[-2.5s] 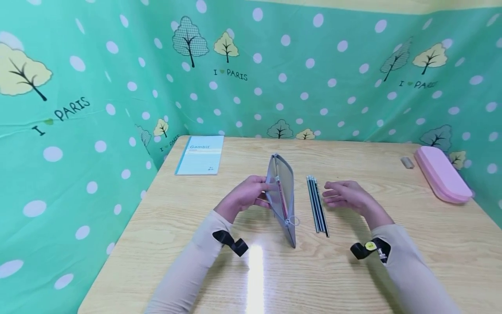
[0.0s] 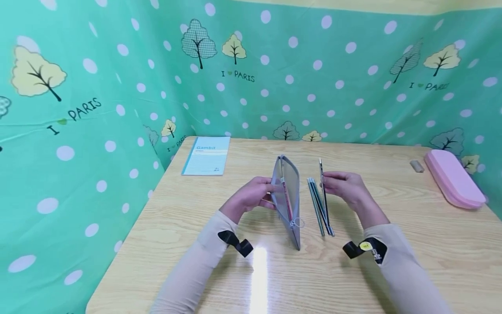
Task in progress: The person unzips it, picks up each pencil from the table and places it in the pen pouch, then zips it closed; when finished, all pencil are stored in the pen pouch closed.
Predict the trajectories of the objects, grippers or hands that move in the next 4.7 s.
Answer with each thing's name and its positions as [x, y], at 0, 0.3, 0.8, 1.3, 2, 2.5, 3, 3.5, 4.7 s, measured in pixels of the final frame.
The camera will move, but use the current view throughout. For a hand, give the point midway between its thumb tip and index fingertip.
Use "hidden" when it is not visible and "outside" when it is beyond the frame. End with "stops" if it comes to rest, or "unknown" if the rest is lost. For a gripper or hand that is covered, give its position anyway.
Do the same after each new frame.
dark striped pencil: [325, 196] [320, 186] [319, 180] [312, 181] [307, 181] [303, 181] [299, 182] [296, 183] hidden
right hand: [321, 177] [318, 170] [320, 166] [316, 166] [310, 167] [307, 167] [303, 167] [298, 168] [306, 169]

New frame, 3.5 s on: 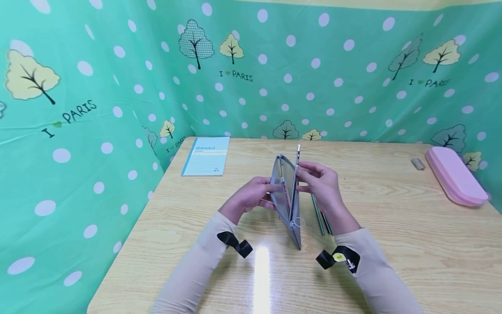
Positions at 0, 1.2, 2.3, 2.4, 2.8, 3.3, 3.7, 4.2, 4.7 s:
light blue pencil: [322, 207] [322, 207] [322, 207] [322, 207] [322, 207] [320, 203] [324, 206] [323, 195] [320, 193]
right hand: [297, 168] [305, 169] [320, 178] [321, 179] [316, 184] [316, 189] [318, 188] [320, 177] [319, 175]

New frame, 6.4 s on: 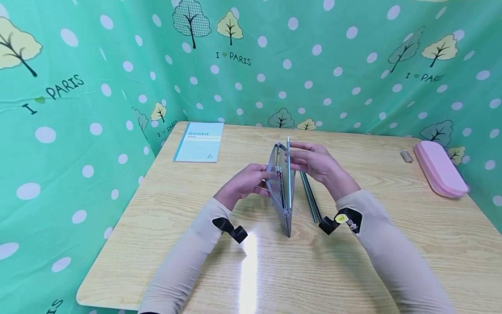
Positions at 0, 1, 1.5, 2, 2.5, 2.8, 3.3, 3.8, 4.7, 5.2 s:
dark striped pencil: [311, 196] [311, 196] [311, 196] [311, 196] [311, 196] [311, 196] [311, 196] [311, 195] [318, 186] [315, 182]
right hand: [287, 149] [284, 149] [284, 151] [305, 154] [311, 174] [310, 176] [307, 179] [306, 182] [313, 172] [311, 167]

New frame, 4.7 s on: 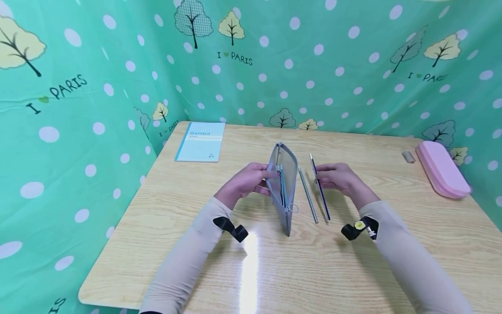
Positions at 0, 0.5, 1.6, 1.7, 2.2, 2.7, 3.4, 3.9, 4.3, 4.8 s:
dark striped pencil: [320, 187] [317, 182] [297, 175] [294, 174] [287, 174] [286, 173] [281, 180] hidden hidden hidden
right hand: [315, 172] [312, 167] [294, 157] [292, 156] [287, 155] [285, 155] [294, 155] [310, 169] [307, 177] [305, 176]

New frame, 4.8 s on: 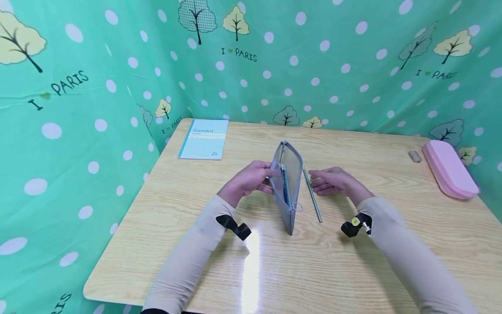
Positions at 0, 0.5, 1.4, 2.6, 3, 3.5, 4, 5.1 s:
teal pencil: [312, 195] [313, 194] [318, 189] [315, 177] [309, 175] [300, 172] [294, 170] [291, 172]
right hand: [309, 175] [305, 183] [312, 176] [313, 164] [307, 160] [298, 157] [292, 154] [290, 159]

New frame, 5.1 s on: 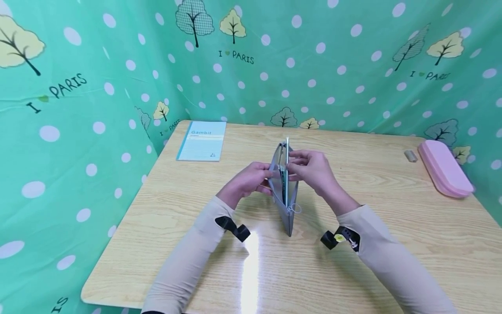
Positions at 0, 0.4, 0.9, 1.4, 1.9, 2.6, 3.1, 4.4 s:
gray mesh zipper pen pouch: [284, 187] [285, 185] [285, 185] [284, 184] [297, 184] [310, 182] [314, 186] [302, 198]
left hand: [275, 173] [275, 175] [276, 174] [276, 175] [283, 172] [292, 183] [287, 182] [269, 179]
right hand: [287, 159] [301, 161] [295, 209] [293, 208] [294, 196] [290, 172] [292, 173] [331, 179]

